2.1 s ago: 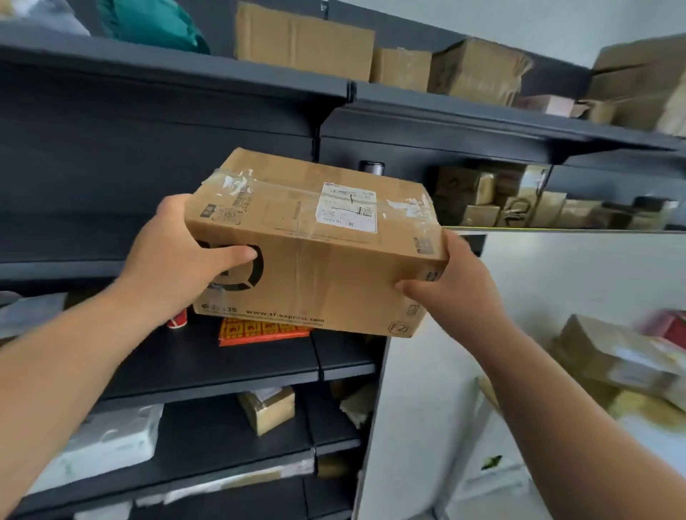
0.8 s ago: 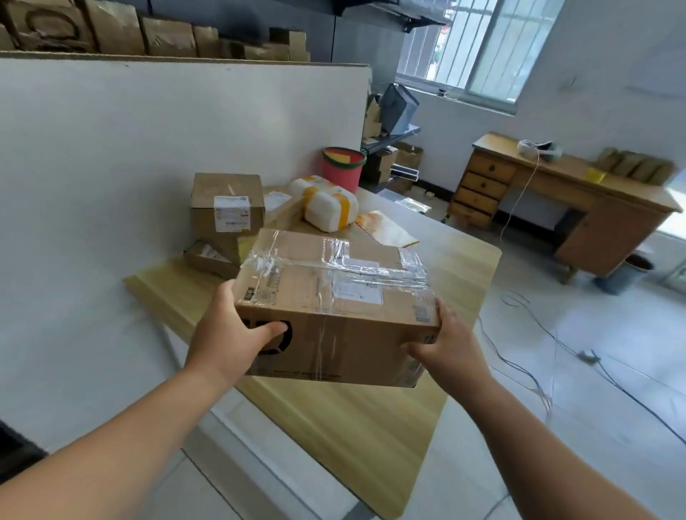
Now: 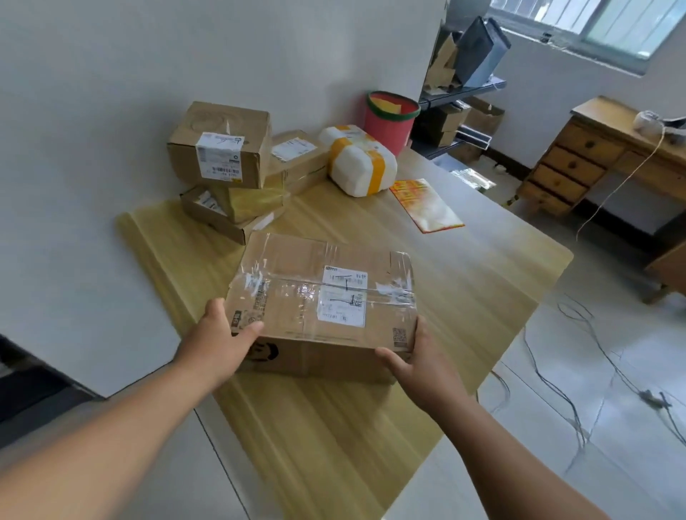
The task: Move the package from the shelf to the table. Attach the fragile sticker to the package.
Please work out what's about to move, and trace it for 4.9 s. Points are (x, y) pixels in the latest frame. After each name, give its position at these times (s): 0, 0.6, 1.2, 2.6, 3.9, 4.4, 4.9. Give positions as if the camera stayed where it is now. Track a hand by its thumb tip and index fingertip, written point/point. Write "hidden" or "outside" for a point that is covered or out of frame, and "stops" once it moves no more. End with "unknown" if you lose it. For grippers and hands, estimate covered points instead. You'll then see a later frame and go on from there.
large taped SF cardboard box: (324, 306) (333, 306) (327, 259) (311, 259) stops
sheet of red and yellow fragile stickers: (426, 205) (426, 205) (426, 205) (415, 211) (467, 208) (469, 208) (466, 219)
left hand: (259, 318)/(225, 300) (305, 343)/(256, 339) (323, 284)/(264, 276) (449, 235)/(422, 218) (496, 176)/(476, 162) (486, 178)/(486, 174) (494, 161)/(501, 157)
right hand: (375, 349)/(400, 316) (407, 323)/(420, 289) (396, 253)/(403, 241) (434, 227)/(437, 207) (493, 159)/(495, 166) (492, 143)/(489, 142) (494, 159)/(487, 148)

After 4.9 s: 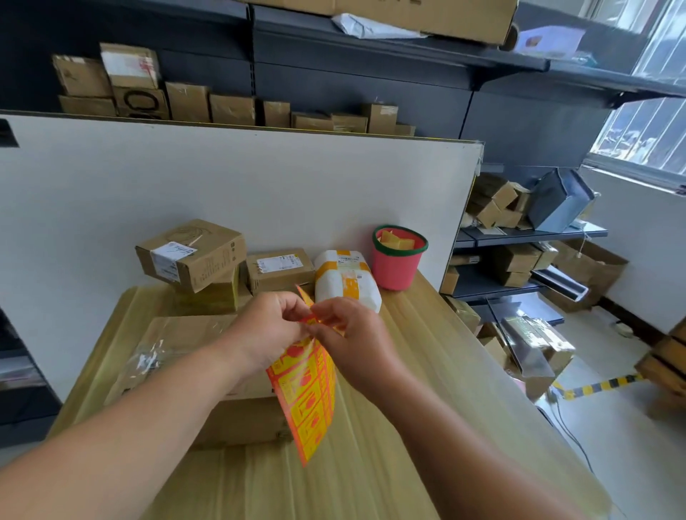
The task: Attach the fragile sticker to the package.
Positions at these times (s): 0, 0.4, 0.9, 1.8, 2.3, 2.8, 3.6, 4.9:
sheet of red and yellow fragile stickers: (304, 386) (317, 391) (369, 380) (372, 407) (361, 430) stops
single red and yellow fragile sticker: hidden hidden (399, 329) (389, 347) (343, 362) (263, 350) (293, 340) (283, 355)
left hand: (313, 327)/(314, 324) (333, 331)/(341, 324) (348, 343)/(353, 339) (333, 387)/(333, 385) (330, 370)/(330, 377) (267, 349)/(273, 352) (263, 351)/(253, 320) (268, 375)/(261, 336)
right hand: (306, 324)/(305, 310) (341, 318)/(337, 320) (419, 336)/(413, 337) (404, 347)/(399, 352) (356, 365)/(352, 372) (274, 362)/(273, 366) (301, 344)/(300, 347) (289, 350)/(295, 354)

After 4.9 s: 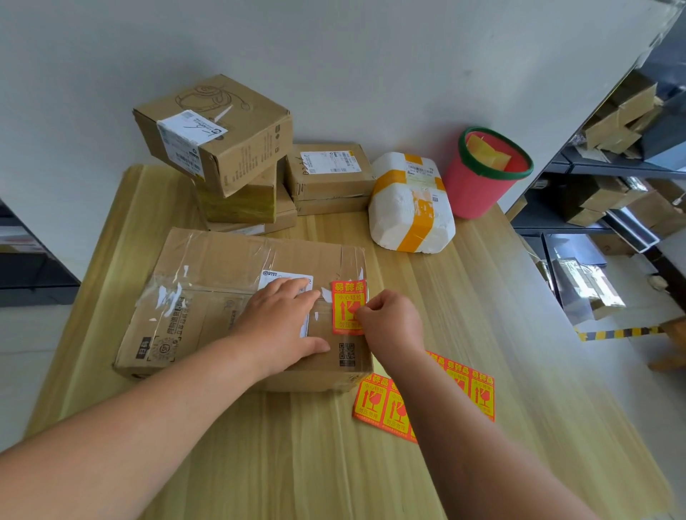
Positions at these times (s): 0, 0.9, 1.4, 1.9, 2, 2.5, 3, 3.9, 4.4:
large taped SF cardboard box: (244, 311) (244, 311) (244, 311) (244, 311) (244, 311) (244, 311) (244, 311) (261, 315) (361, 248)
single red and yellow fragile sticker: (348, 307) (342, 301) (343, 292) (610, 274) stops
left hand: (335, 338)/(322, 278) (346, 342)/(352, 297) (341, 362)/(347, 312) (301, 356)/(293, 293) (267, 347)/(251, 281) (203, 360)/(179, 297) (199, 352)/(180, 295) (203, 369)/(135, 282) (309, 317)/(236, 250)
right hand: (358, 302)/(366, 309) (355, 329)/(349, 302) (354, 350)/(354, 316) (342, 357)/(368, 312) (332, 353)/(360, 308) (300, 339)/(339, 293) (300, 307)/(333, 274) (340, 330)/(387, 316) (453, 295)/(460, 297)

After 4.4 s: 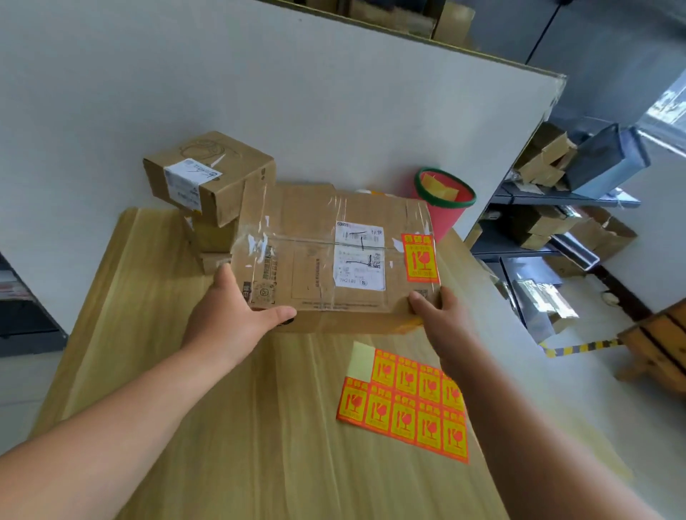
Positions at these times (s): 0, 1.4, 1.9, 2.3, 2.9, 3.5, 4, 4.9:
large taped SF cardboard box: (336, 257) (495, 286) (495, 286) (495, 286) (495, 286) (495, 286) (495, 286) (472, 282)
white foam package with orange tape: (379, 231) (379, 231) (375, 230) (374, 231) (365, 217) (268, 339) (224, 343) (224, 343)
left hand: (296, 310)/(234, 262) (451, 262)/(412, 247) (373, 228)/(341, 224) (368, 230)/(353, 230) (365, 229)/(339, 219) (257, 369)/(227, 364) (369, 334)/(330, 289) (460, 287)/(429, 273)
right hand: (411, 291)/(416, 292) (506, 254)/(520, 240) (395, 221)/(415, 221) (390, 233)/(412, 231) (397, 239)/(410, 230) (319, 375)/(327, 341) (392, 334)/(393, 302) (535, 286)/(541, 289)

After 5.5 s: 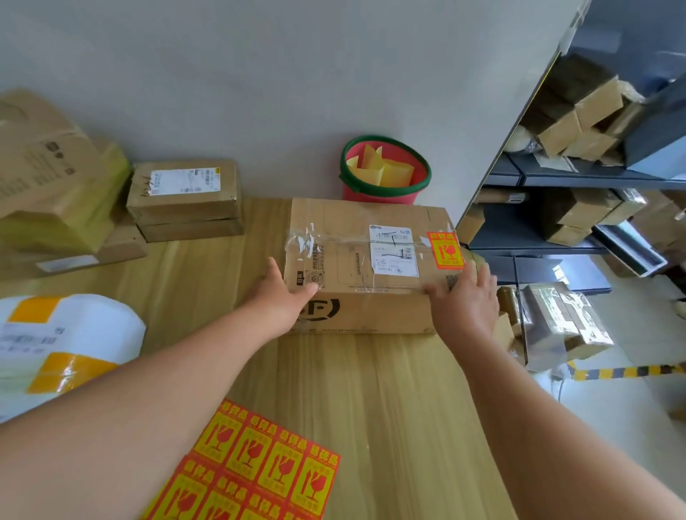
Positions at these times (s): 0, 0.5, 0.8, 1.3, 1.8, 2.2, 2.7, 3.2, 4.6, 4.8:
sheet of red and yellow fragile stickers: (249, 472) (249, 472) (249, 472) (249, 472) (249, 472) (236, 480) (260, 433) (203, 378) (186, 493) (194, 485)
white foam package with orange tape: (62, 348) (62, 348) (87, 379) (99, 376) (38, 398) stops
single red and yellow fragile sticker: hidden hidden hidden hidden hidden hidden hidden hidden (216, 394) (251, 375)
left hand: (313, 279)/(266, 251) (142, 333)/(104, 275) outside outside (179, 506)/(186, 414) outside/(213, 444) (210, 462)/(187, 400) (117, 380)/(119, 369) (163, 413)/(171, 419) (147, 423)/(169, 411)
right hand: (434, 279)/(469, 262) (201, 361)/(227, 312) (51, 427)/(117, 377) (51, 451)/(98, 421) (261, 467)/(304, 433) (280, 486)/(324, 445) (301, 434)/(295, 422) (253, 432)/(306, 390) (241, 373)/(220, 392) (293, 355)/(273, 366)

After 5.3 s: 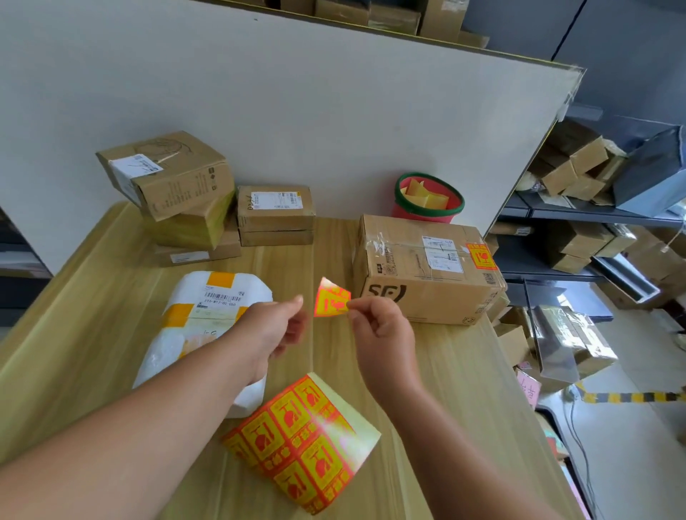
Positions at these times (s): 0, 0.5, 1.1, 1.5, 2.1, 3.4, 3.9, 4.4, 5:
white foam package with orange tape: (209, 332) (209, 332) (209, 332) (202, 342) (197, 340) (190, 337) (190, 337) (199, 338) (263, 292)
single red and yellow fragile sticker: (332, 299) (258, 307) (213, 323) (204, 348) (193, 357) (194, 360) (193, 360) (202, 357) (202, 357)
left hand: (302, 300)/(308, 318) (238, 314)/(236, 319) (187, 319)/(190, 329) (164, 360)/(172, 331) (164, 369)/(172, 339) (185, 362)/(198, 330) (186, 376)/(193, 333) (192, 374)/(160, 338) (263, 323)/(229, 294)
right hand: (353, 312)/(345, 309) (281, 324)/(274, 322) (235, 330)/(228, 336) (220, 356)/(213, 362) (212, 354)/(205, 363) (187, 369)/(201, 339) (185, 381)/(202, 341) (194, 377)/(257, 343) (268, 324)/(315, 298)

